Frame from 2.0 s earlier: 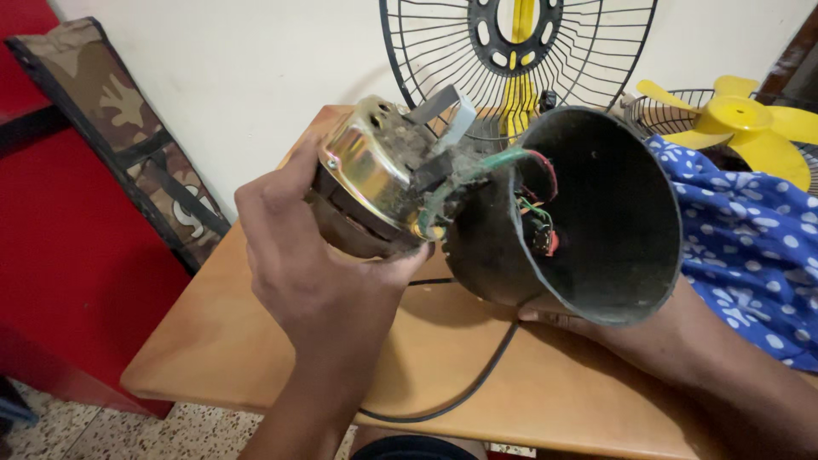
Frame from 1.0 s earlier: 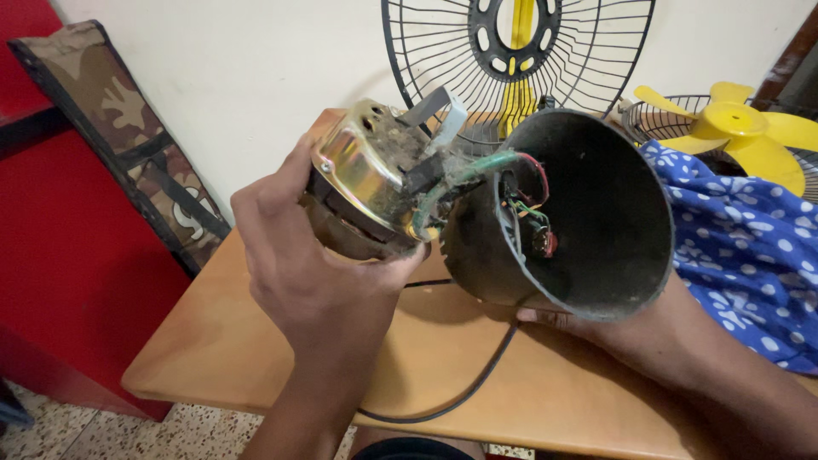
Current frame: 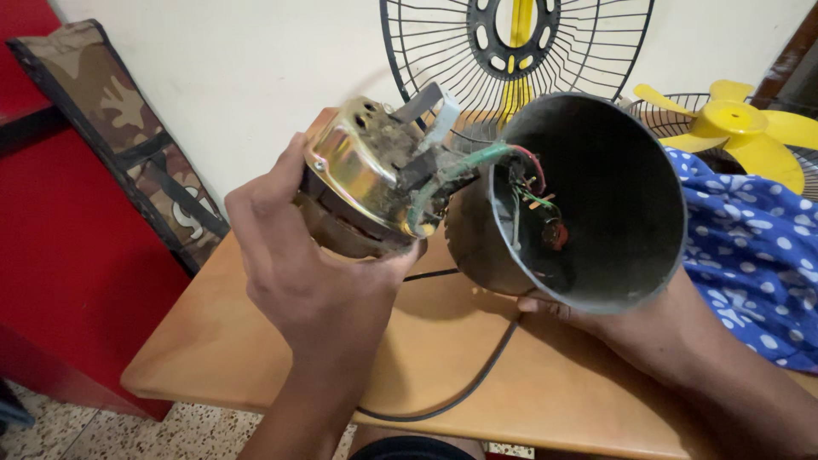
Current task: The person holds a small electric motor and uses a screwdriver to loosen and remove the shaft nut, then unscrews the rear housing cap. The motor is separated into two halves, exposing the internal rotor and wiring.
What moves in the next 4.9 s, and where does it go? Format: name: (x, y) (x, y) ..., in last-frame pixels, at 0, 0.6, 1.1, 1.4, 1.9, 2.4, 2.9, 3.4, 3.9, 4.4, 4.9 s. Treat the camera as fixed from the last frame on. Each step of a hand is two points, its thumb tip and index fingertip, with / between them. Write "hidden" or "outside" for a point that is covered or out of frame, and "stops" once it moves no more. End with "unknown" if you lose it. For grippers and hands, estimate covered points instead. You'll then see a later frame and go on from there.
small metal electric motor: (366, 178) (363, 177) (360, 177) (354, 176) (348, 167) (330, 79) (360, 109) (368, 140) (360, 153) (365, 175) (356, 214)
black plastic motor housing: (571, 204) (570, 202) (570, 201) (565, 196) (539, 211) (518, 189) (505, 225) (515, 224) (512, 209) (516, 218) (537, 201)
left hand: (416, 227)/(301, 136) (416, 228)/(293, 134) (409, 226)/(294, 138) (407, 228)/(291, 137) (404, 224)/(285, 129) (372, 165)/(242, 48) (405, 184)/(300, 70) (407, 186)/(312, 119) (391, 176)/(314, 140) (388, 205)/(311, 157) (350, 188)/(329, 227)
right hand: (521, 300)/(528, 199) (529, 307)/(540, 251) (528, 308)/(541, 252) (527, 310)/(537, 253) (522, 323)/(529, 229) (524, 314)/(574, 196) (519, 321)/(550, 251) (529, 308)/(535, 219) (544, 290)/(573, 185) (509, 300)/(582, 165) (554, 261)/(604, 152)

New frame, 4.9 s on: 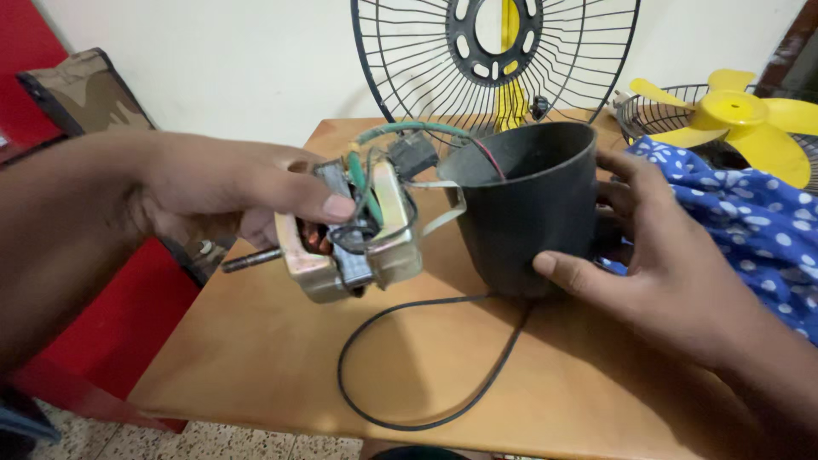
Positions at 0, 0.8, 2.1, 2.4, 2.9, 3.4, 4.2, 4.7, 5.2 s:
small metal electric motor: (348, 226) (415, 246) (612, 155) (629, 137) (621, 133) (625, 136) (615, 137) (630, 144) (611, 150)
left hand: (339, 202)/(323, 239) (318, 201)/(401, 224) (541, 206)/(517, 158) (540, 176)/(533, 162) (540, 166)/(529, 156) (544, 173)/(529, 151) (540, 173)/(524, 168) (599, 143)/(576, 167) (530, 173)/(523, 177)
right hand: (547, 266)/(592, 154) (556, 260)/(627, 186) (649, 195)/(578, 157) (675, 160)/(570, 150) (691, 171)/(581, 152) (696, 178)/(575, 145) (695, 165)/(571, 148) (758, 118)/(561, 132) (672, 164)/(580, 136)

